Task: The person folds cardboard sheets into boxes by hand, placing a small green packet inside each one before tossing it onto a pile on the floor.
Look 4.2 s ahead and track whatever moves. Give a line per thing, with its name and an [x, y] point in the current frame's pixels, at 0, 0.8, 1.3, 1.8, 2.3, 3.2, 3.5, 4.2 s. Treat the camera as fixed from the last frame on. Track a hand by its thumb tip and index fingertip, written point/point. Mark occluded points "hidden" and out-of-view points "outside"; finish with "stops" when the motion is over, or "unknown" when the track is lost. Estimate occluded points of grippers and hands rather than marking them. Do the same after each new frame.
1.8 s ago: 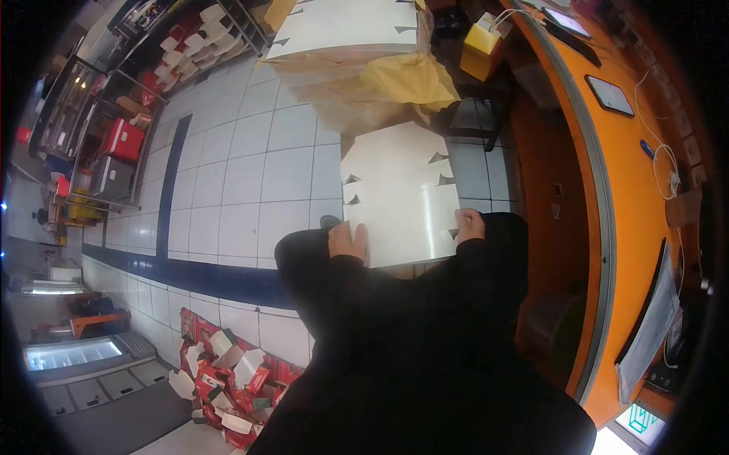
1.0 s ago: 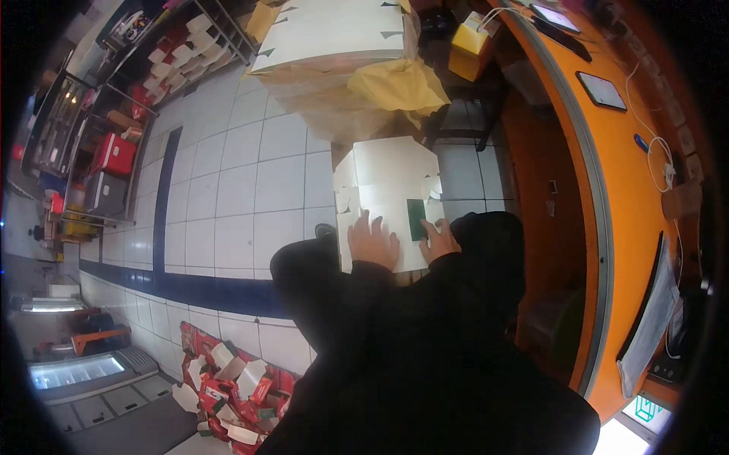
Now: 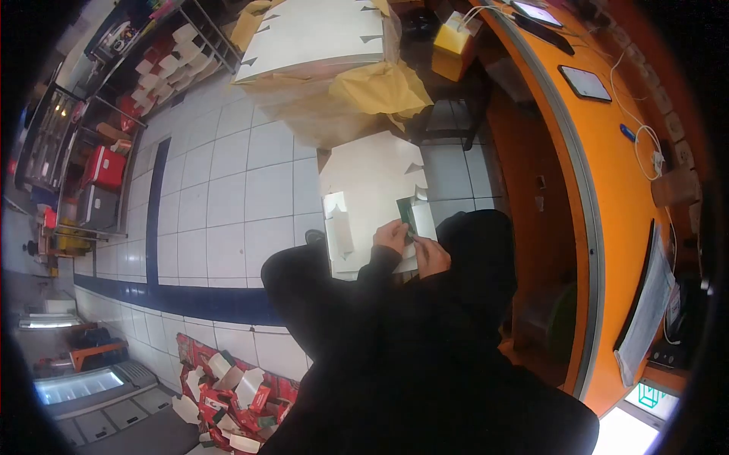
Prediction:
white and red cardboard box sheet: [372, 207] [378, 205] [367, 212] [349, 221] [334, 213] [362, 220] [361, 225] [369, 219]
left hand: [405, 221]/[405, 221] [410, 228]/[407, 228] [326, 232]/[325, 232] [354, 234]/[351, 229] [352, 225]/[348, 226] [339, 228]/[337, 231] [347, 234]/[343, 233] [345, 230]/[335, 231]
right hand: [418, 241]/[418, 232] [414, 235]/[417, 234] [424, 235]/[426, 227] [417, 237]/[421, 226] [370, 267]/[377, 263] [369, 263]/[373, 253] [367, 262]/[370, 249] [425, 186]/[431, 181]

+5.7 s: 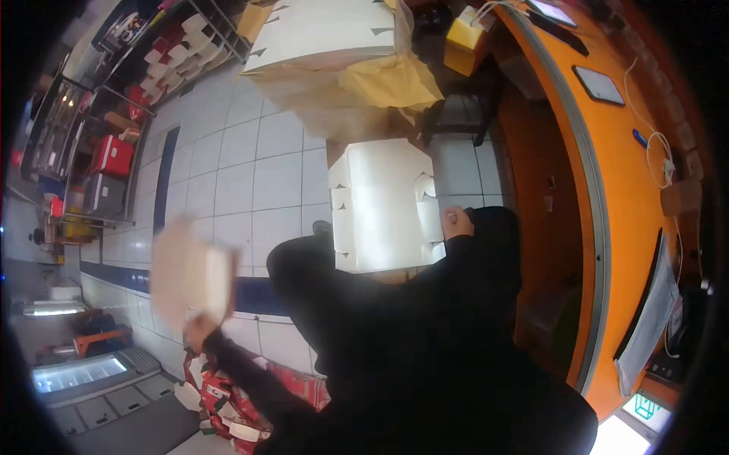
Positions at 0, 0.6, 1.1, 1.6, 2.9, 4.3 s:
white and red cardboard box sheet: [196, 276] [206, 307] [239, 378] stops
white and red cardboard box sheet: [385, 205] [385, 207] [386, 205] [379, 204] [383, 204] [372, 214]
left hand: [205, 312]/[201, 314] [303, 241]/[296, 244] [353, 235]/[334, 221] [327, 218]/[331, 214] [405, 212]/[401, 216] [352, 228]/[358, 228]
right hand: [441, 210]/[448, 209] [431, 220]/[444, 219] [429, 221]/[443, 207] [422, 215]/[434, 206] [423, 255]/[434, 222] [432, 230]/[433, 220]

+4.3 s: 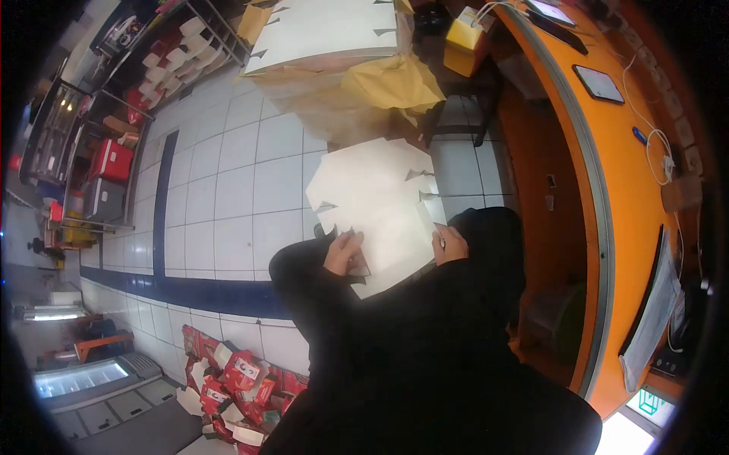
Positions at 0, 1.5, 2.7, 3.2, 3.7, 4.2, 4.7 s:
white and red cardboard box sheet: [376, 216] [395, 205] [396, 215] [386, 207] [379, 220] [378, 213] [363, 231]
left hand: [355, 231]/[362, 231] [352, 210]/[361, 216] [368, 234]/[363, 237] [407, 222]/[393, 219] [412, 216]/[415, 223] [410, 219]/[412, 222] [349, 240]/[335, 234]
right hand: [436, 231]/[437, 221] [395, 258]/[398, 245] [369, 248]/[366, 232] [432, 188]/[437, 192] [420, 203]/[422, 203] [410, 217]/[416, 214] [449, 211]/[450, 214]

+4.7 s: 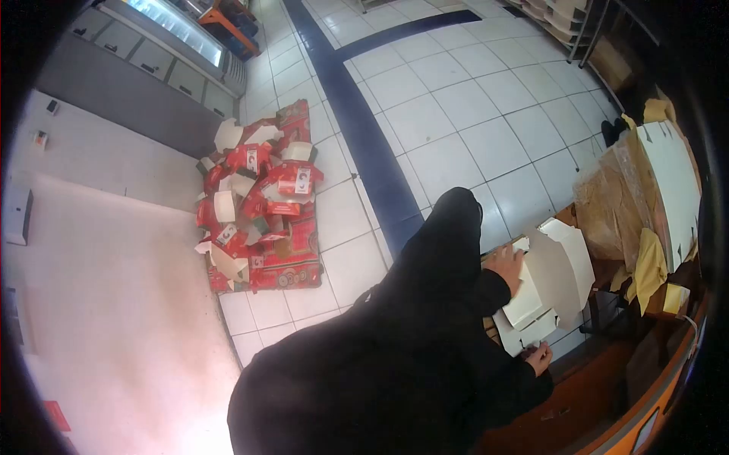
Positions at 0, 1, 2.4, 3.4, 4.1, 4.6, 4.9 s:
white and red cardboard box sheet: [569, 245] [569, 245] [532, 277] [532, 271] [531, 278] [535, 283] [534, 283]
left hand: [523, 273]/[524, 257] [498, 230]/[500, 212] [517, 279]/[524, 262] [547, 310]/[542, 311] [540, 287]/[551, 278] [545, 263]/[536, 274] [543, 277]/[539, 281]
right hand: [546, 340]/[542, 341] [536, 332]/[542, 339] [541, 334]/[553, 334] [528, 342]/[537, 341] [535, 332]/[539, 333] [540, 349]/[541, 348] [542, 352]/[541, 352]

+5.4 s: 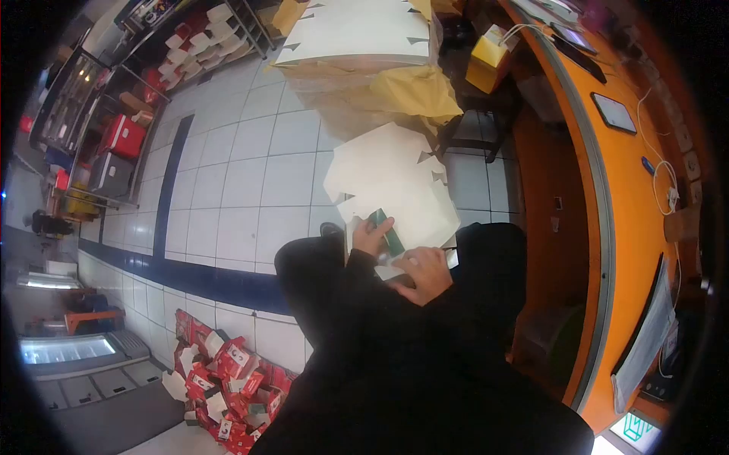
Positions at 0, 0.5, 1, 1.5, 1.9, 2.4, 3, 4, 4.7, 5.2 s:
white and red cardboard box sheet: [394, 199] [401, 201] [414, 212] [422, 214] [433, 228] [401, 218] [390, 221] [312, 234] hidden hidden
left hand: [391, 219]/[386, 214] [403, 229]/[394, 219] [367, 209]/[370, 215] [389, 230]/[386, 234] [394, 243]/[389, 245] [367, 233]/[358, 234] [418, 220]/[412, 230] [278, 256]/[275, 255] [232, 305]/[238, 306] [353, 216]/[344, 227]
right hand: [401, 276]/[402, 257] [413, 253]/[420, 254] [407, 258]/[412, 248] [404, 250]/[408, 241] [400, 247]/[400, 230] [455, 196]/[464, 188] [423, 214]/[427, 218] [414, 229]/[417, 222] [347, 425]/[339, 409] [342, 299]/[316, 263]

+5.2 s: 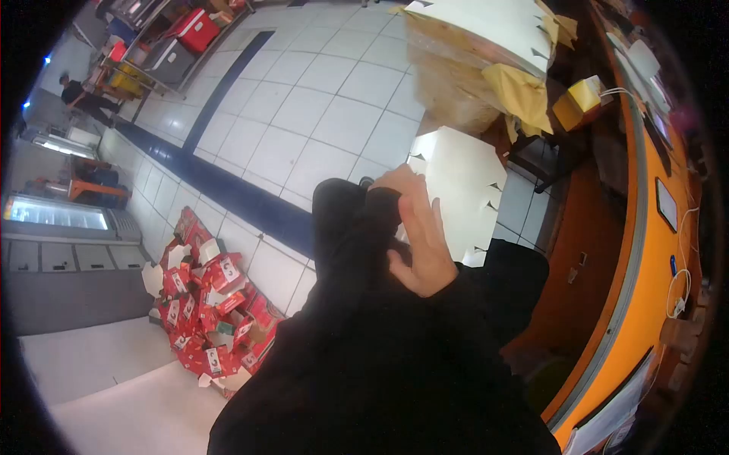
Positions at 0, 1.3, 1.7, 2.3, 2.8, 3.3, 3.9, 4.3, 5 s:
white and red cardboard box sheet: [453, 196] [456, 192] [454, 191] [448, 186] [450, 190] [456, 193] [449, 192] [447, 189] [449, 177]
left hand: [422, 174]/[407, 181] [415, 209]/[402, 191] [415, 202]/[404, 186] [442, 216]/[423, 186] [466, 204]/[463, 208] [470, 225]/[472, 218] [399, 189]/[398, 191] [437, 202]/[433, 198] [446, 205]/[439, 204]
right hand: [394, 243]/[394, 195] [479, 232]/[499, 226] [487, 225]/[495, 217] [458, 225]/[472, 208] [479, 244]/[495, 235] [475, 234]/[477, 234] [489, 234]/[491, 230] [484, 232]/[488, 225] [448, 234]/[454, 238]

